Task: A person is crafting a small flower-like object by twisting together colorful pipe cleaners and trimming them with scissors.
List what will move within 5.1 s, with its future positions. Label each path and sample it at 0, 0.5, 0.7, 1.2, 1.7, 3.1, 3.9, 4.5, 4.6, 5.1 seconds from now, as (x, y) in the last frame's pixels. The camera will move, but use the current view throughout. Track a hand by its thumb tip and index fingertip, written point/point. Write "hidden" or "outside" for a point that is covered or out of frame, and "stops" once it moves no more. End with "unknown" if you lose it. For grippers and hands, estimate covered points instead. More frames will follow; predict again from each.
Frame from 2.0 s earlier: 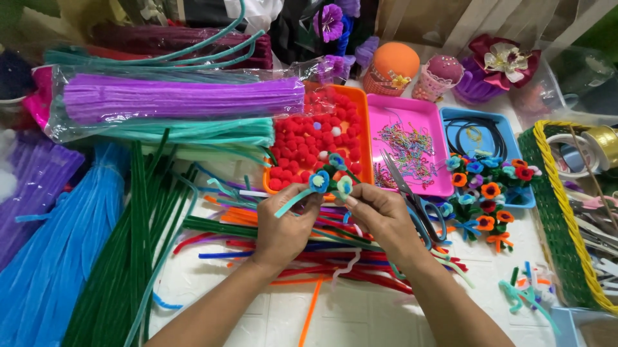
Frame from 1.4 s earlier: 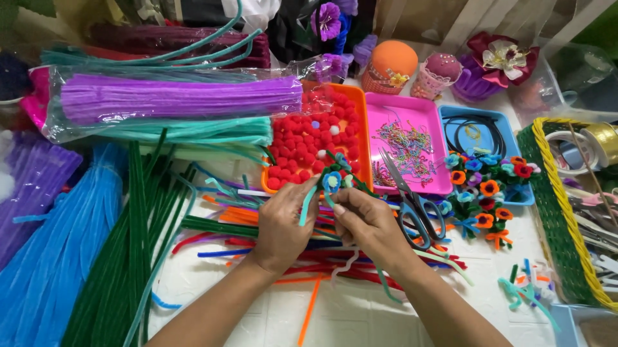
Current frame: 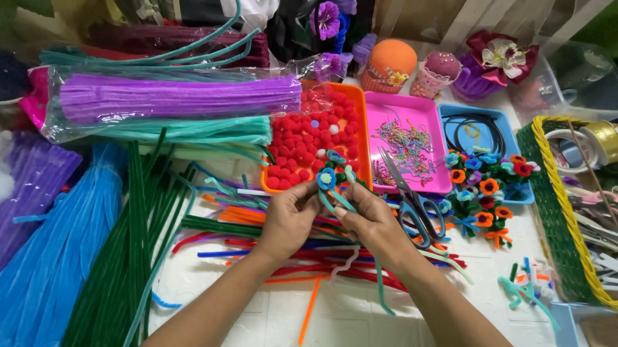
blue pipe-cleaner flower bouquet with teal tie: (333, 180) (328, 182) (331, 179) (331, 178) (337, 184) (333, 174) (339, 181) (342, 194) (343, 205) (340, 212)
left hand: (325, 196)/(334, 181) (324, 201)/(333, 196) (326, 202)/(335, 197) (326, 200)/(332, 188) (330, 209)/(341, 199) (330, 199)/(333, 199) (346, 212)/(345, 199) (336, 208)/(339, 198) (332, 203)/(343, 196) (326, 202)/(350, 191)
right hand: (337, 210)/(333, 211) (348, 212)/(330, 201) (351, 209)/(331, 192) (342, 200)/(331, 188) (336, 204)/(340, 196) (345, 203)/(340, 201) (346, 204)/(347, 211) (352, 199)/(336, 189) (353, 201)/(338, 201) (348, 207)/(333, 204)

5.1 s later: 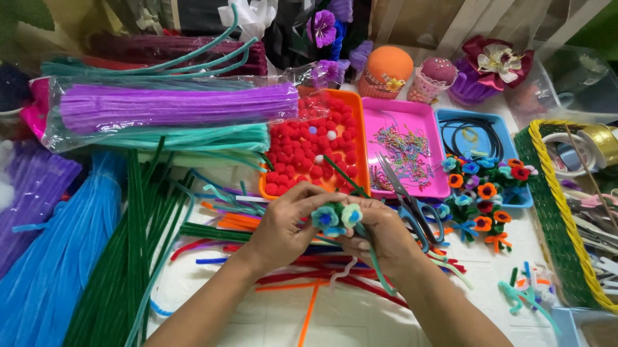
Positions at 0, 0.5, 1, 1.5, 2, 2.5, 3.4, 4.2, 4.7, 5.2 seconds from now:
blue pipe-cleaner flower bouquet with teal tie: (336, 218) (326, 191) (274, 162) (311, 183) (311, 197) (306, 196) (328, 189) (332, 192) (343, 195) (337, 187)
left hand: (321, 208)/(345, 196) (329, 200)/(336, 190) (289, 173)/(293, 157) (321, 197)/(319, 197) (334, 214)/(330, 206) (321, 210)/(318, 217) (343, 211)/(341, 213) (343, 219)/(343, 215) (334, 216)/(337, 218) (346, 212)/(351, 215)
right hand: (344, 213)/(329, 210) (341, 207)/(331, 211) (320, 258)/(323, 257) (336, 209)/(331, 221) (332, 226)/(330, 232) (335, 218)/(330, 222) (349, 209)/(340, 206) (350, 208)/(348, 211) (353, 205)/(345, 203) (353, 200)/(359, 208)

